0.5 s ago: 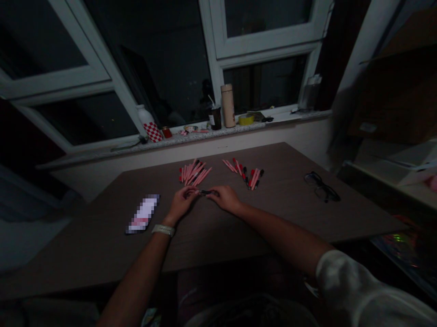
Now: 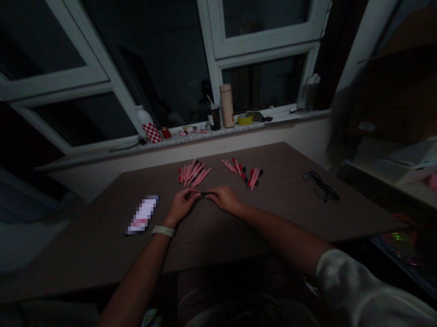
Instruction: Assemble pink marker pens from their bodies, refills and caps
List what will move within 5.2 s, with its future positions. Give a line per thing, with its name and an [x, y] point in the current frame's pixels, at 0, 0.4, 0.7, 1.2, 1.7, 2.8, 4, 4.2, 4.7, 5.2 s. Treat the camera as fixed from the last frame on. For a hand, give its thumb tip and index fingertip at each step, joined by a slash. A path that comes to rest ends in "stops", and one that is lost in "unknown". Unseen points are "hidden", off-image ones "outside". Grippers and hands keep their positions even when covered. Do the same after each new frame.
left hand: [202, 195]/[200, 194] [202, 197]/[201, 197] [202, 197]/[201, 195] [202, 197]/[202, 196] [203, 197]/[202, 195] [202, 196]/[201, 195] [202, 194]/[199, 205] [202, 194]/[200, 204] [201, 194]/[199, 198] [193, 189]/[193, 192]

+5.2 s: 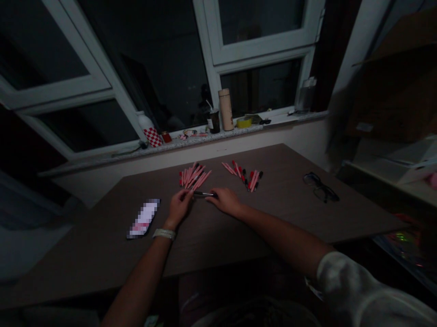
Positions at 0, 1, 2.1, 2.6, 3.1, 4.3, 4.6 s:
pen with black grip: [206, 194] [208, 191] [211, 192] [213, 193] [213, 192] stops
left hand: [194, 192]/[194, 195] [198, 195]/[197, 201] [203, 199]/[202, 205] [205, 199]/[203, 205] [204, 198]/[203, 203] [207, 197]/[207, 203] [205, 194]/[205, 199]
right hand: [206, 198]/[209, 195] [214, 184]/[215, 183] [216, 183]/[215, 181] [218, 183]/[219, 179] [218, 184]/[219, 185] [219, 180]/[222, 177] [219, 180]/[224, 175]

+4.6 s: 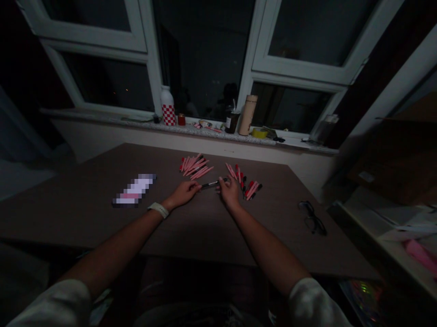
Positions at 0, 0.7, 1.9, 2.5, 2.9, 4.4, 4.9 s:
pen with black grip: [212, 183] [200, 168] [202, 172] stops
pen with red grip and cap: [239, 174] [239, 174] [239, 174] [242, 173] [232, 171] [214, 184] [215, 181]
left hand: [202, 186]/[199, 191] [200, 171]/[204, 164] unknown
right hand: [220, 177]/[225, 174] [219, 180]/[222, 176] [239, 182]/[243, 182] [244, 178]/[245, 182] [229, 177]/[228, 179] [216, 177]/[216, 188] [219, 175]/[217, 186]

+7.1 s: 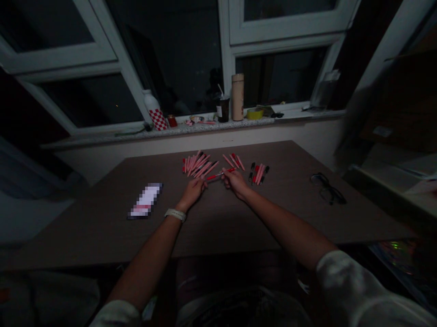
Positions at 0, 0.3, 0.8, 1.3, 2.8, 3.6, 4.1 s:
left hand: [205, 176]/[206, 187] [207, 177]/[206, 181] [207, 179]/[206, 180] [205, 179]/[204, 181] [203, 186]/[205, 185] [199, 186]/[201, 185] [202, 182]/[201, 181]

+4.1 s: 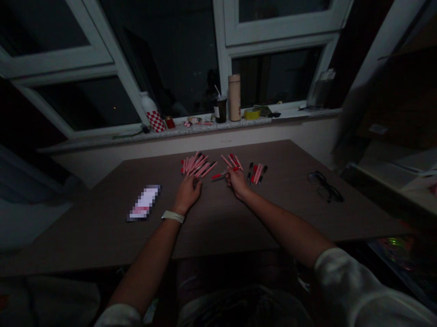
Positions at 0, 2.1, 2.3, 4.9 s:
left hand: [200, 183]/[200, 182] [205, 189]/[204, 189] [211, 189]/[209, 186] [210, 183]/[207, 182]

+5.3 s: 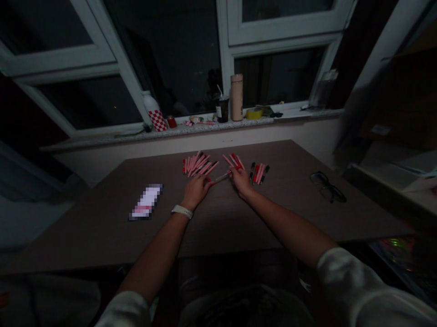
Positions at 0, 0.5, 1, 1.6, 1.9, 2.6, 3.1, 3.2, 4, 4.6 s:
right hand: [230, 166]/[229, 173] [220, 169]/[223, 178] [223, 167]/[224, 176] [222, 168]/[224, 174] [222, 168]/[224, 174] [223, 166]/[224, 176] [221, 169]/[221, 179] [220, 169]/[221, 178] [224, 166]/[224, 175] [218, 170]/[220, 175]

